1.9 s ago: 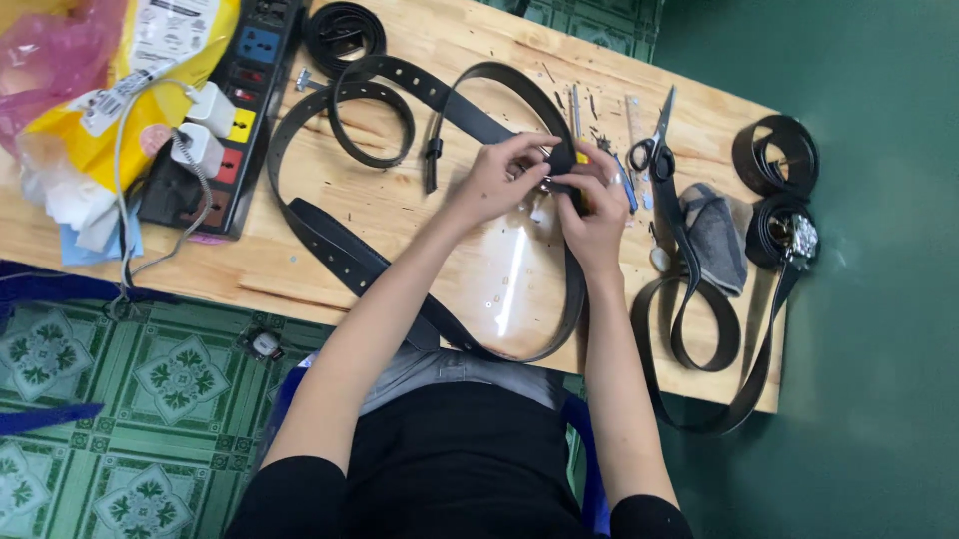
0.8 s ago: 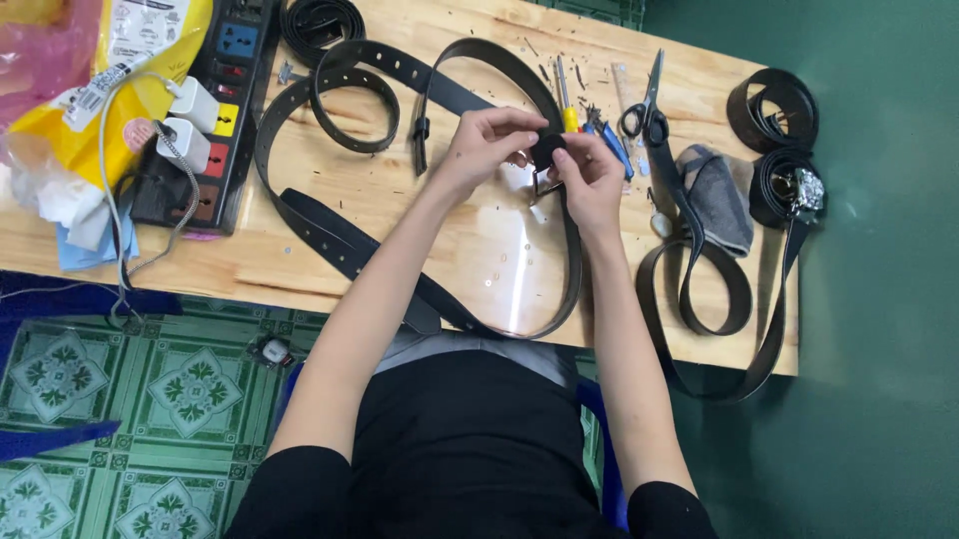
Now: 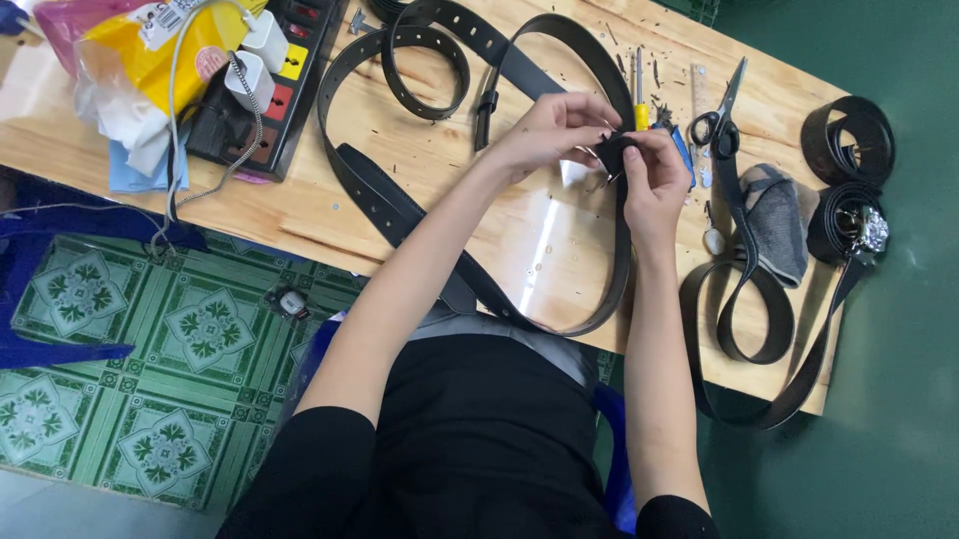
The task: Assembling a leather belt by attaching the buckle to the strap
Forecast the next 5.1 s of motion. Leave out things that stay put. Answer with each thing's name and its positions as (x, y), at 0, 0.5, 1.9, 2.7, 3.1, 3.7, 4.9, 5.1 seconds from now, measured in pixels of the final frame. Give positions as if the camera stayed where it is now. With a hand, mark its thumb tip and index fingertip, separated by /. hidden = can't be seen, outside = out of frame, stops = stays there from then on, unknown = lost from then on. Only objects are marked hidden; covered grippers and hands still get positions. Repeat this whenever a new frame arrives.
silver metal belt buckle: (602, 168) (621, 160) (639, 153) (669, 170) (667, 164) (646, 159) stops
short black leather tab: (611, 151) (625, 154) (638, 147) (623, 103) (622, 90) (618, 115) (613, 134) (616, 136)
left hand: (607, 134)/(621, 124) (610, 152)/(621, 140) (604, 132)/(616, 114) (593, 104)/(606, 92) (599, 113)/(596, 96) (597, 132)/(617, 98) (621, 157)/(638, 111) (622, 151)/(638, 114)
right hand: (631, 145)/(627, 140) (640, 148)/(634, 136) (624, 172)/(665, 131) (688, 149)/(664, 138) (651, 147)/(657, 140) (665, 140)/(673, 138) (648, 146)/(648, 137) (655, 143)/(654, 136)

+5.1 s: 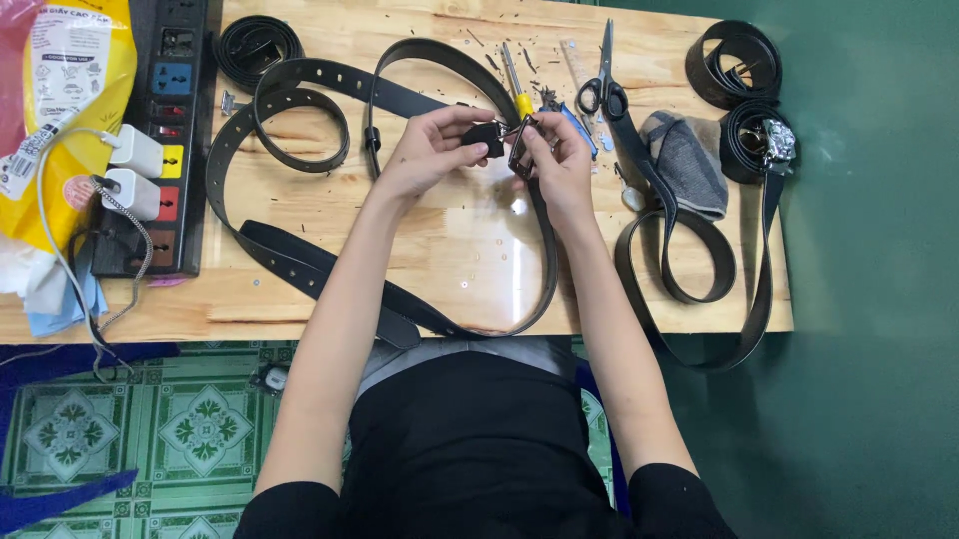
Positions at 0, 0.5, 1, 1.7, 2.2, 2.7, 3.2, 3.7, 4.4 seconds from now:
silver metal belt buckle: (521, 151) (516, 155) (502, 160) (508, 150) (513, 158) (518, 154) (514, 163) (515, 151) (513, 149)
left hand: (493, 150)/(495, 111) (484, 149)/(485, 121) (488, 151)/(485, 118) (448, 361)/(457, 353) (433, 286)/(428, 272) (493, 137)/(497, 122) (489, 139)/(488, 110) (488, 140)/(483, 111) (489, 147)/(481, 116)
right hand: (529, 131)/(527, 125) (524, 137)/(527, 132) (512, 141)/(513, 135) (508, 134)/(517, 133) (517, 143)/(525, 135) (525, 134)/(525, 129) (515, 141)/(513, 129) (523, 133)/(527, 116) (522, 130)/(533, 116)

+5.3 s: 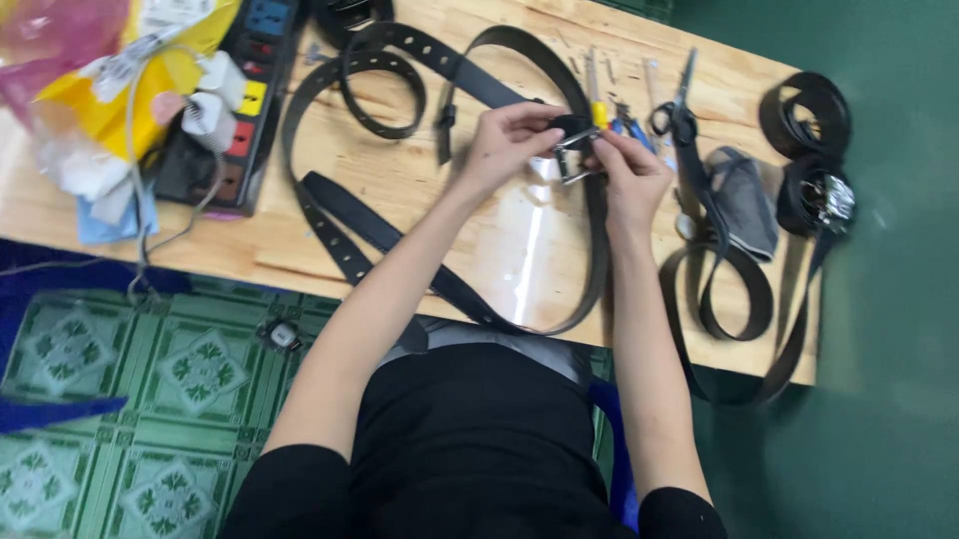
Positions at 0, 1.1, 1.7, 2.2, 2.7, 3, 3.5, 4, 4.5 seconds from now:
silver metal belt buckle: (580, 156) (602, 159) (612, 151) (615, 150) (620, 147) (627, 145) (637, 149) (634, 157) (622, 160)
short black leather tab: (569, 129) (572, 136) (572, 141) (577, 141) (580, 141) (581, 146) (572, 134) stops
left hand: (566, 133)/(563, 109) (557, 138)/(561, 116) (566, 146)/(564, 129) (567, 148)/(565, 138) (579, 138)/(581, 126) (580, 148)/(599, 117) (568, 131)/(583, 110) (557, 127)/(565, 100) (561, 133)/(568, 107)
right hand: (597, 143)/(606, 133) (588, 145)/(592, 137) (577, 152)/(587, 135) (584, 145)/(590, 134) (592, 143)/(602, 118) (594, 144)/(599, 127) (607, 140)/(613, 128) (607, 144)/(609, 132) (597, 142)/(595, 134)

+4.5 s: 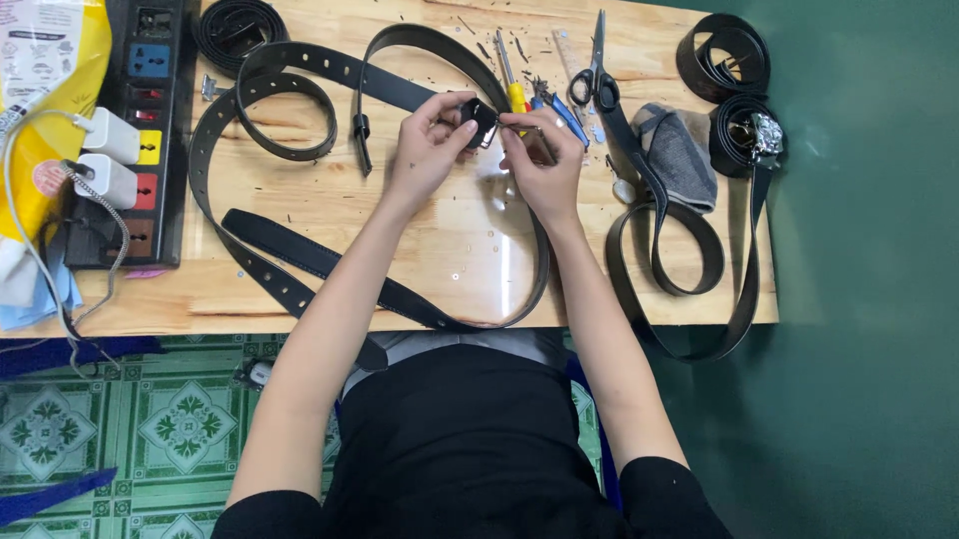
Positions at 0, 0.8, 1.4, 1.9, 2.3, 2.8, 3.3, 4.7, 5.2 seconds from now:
silver metal belt buckle: (532, 141) (523, 139) (512, 146) (495, 149) (490, 148) (502, 145) (530, 131) (503, 120) (509, 12)
short black leather tab: (478, 121) (487, 119) (479, 119) (473, 119) (475, 118) (492, 125) (489, 124) (482, 117) (496, 15)
left hand: (474, 123)/(475, 96) (479, 129)/(476, 108) (483, 134)/(469, 102) (467, 129)/(463, 108) (472, 127)/(468, 106) (481, 137)/(477, 121) (485, 136)/(478, 118) (486, 131)/(476, 113) outside
right hand: (503, 127)/(500, 120) (509, 126)/(503, 112) (497, 132)/(492, 123) (480, 141)/(480, 135) (480, 145)/(482, 133) (486, 143)/(489, 135) (509, 127)/(508, 120) (502, 122)/(503, 96) outside

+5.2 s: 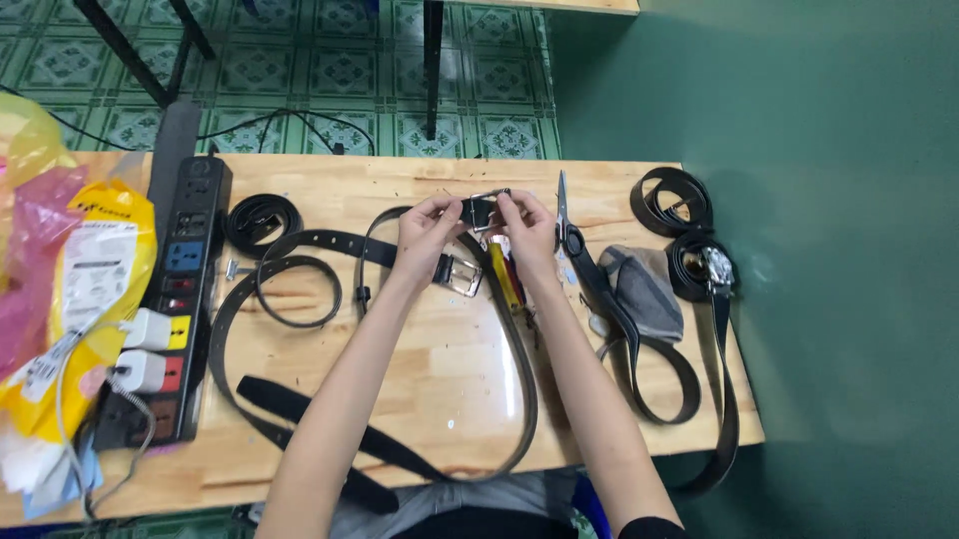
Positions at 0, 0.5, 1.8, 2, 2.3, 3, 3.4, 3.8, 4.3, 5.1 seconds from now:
left hand: (461, 200)/(464, 197) (451, 202)/(455, 201) (461, 223)/(458, 203) (464, 221)/(462, 200) (469, 220)/(467, 203) (467, 204)/(467, 196) (465, 204)/(463, 198) (469, 205)/(466, 198) (463, 205)/(459, 201) (461, 202)/(460, 200)
right hand: (500, 195)/(496, 196) (496, 215)/(496, 196) (484, 223)/(491, 197) (488, 225)/(492, 201) (483, 221)/(490, 204) (484, 209)/(489, 200) (482, 208)/(491, 198) (480, 206)/(489, 194) (484, 208)/(493, 202) (489, 214)/(492, 214)

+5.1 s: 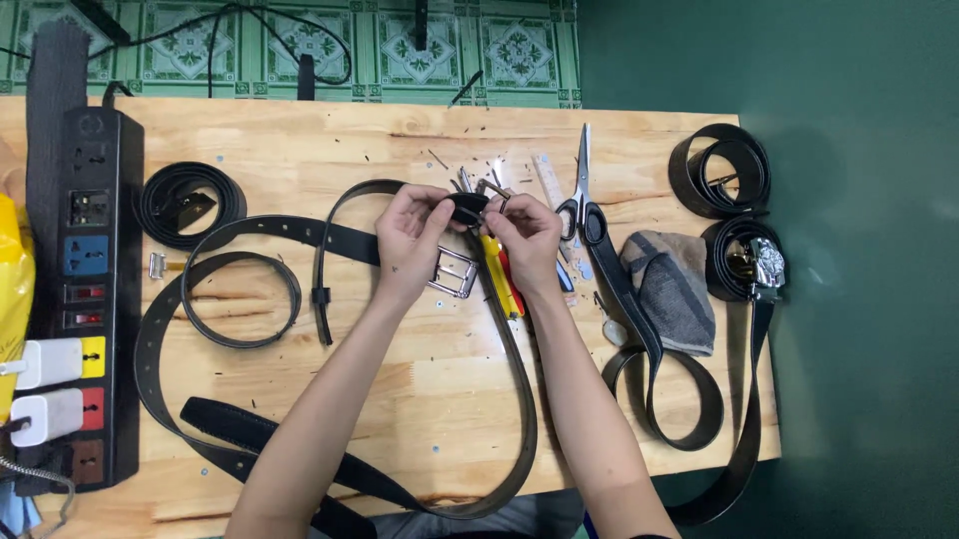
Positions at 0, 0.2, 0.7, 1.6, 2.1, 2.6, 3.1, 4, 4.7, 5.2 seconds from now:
silver metal belt buckle: (494, 201) (493, 195) (496, 193) (488, 196) (483, 200) (467, 199) (461, 198) (465, 198) (469, 198) (472, 204)
short black leather tab: (466, 208) (468, 207) (441, 197) (458, 199) (453, 199) (457, 207) (447, 208) (430, 203) (438, 192) (437, 200)
left hand: (448, 200)/(447, 195) (451, 202)/(448, 197) (420, 188)/(420, 177) (445, 204)/(441, 179) (455, 210)/(431, 169) (460, 213)/(442, 184) (456, 211)/(453, 193) (447, 206)/(442, 195) (443, 202)/(435, 184) (450, 208)/(440, 182)
right hand: (486, 214)/(491, 213) (488, 210)/(492, 205) (486, 207)/(496, 187) (490, 207)/(485, 183) (471, 210)/(481, 186) (473, 215)/(477, 195) (463, 217)/(473, 196) (479, 204)/(493, 180) (484, 206)/(500, 181) (488, 206)/(490, 192)

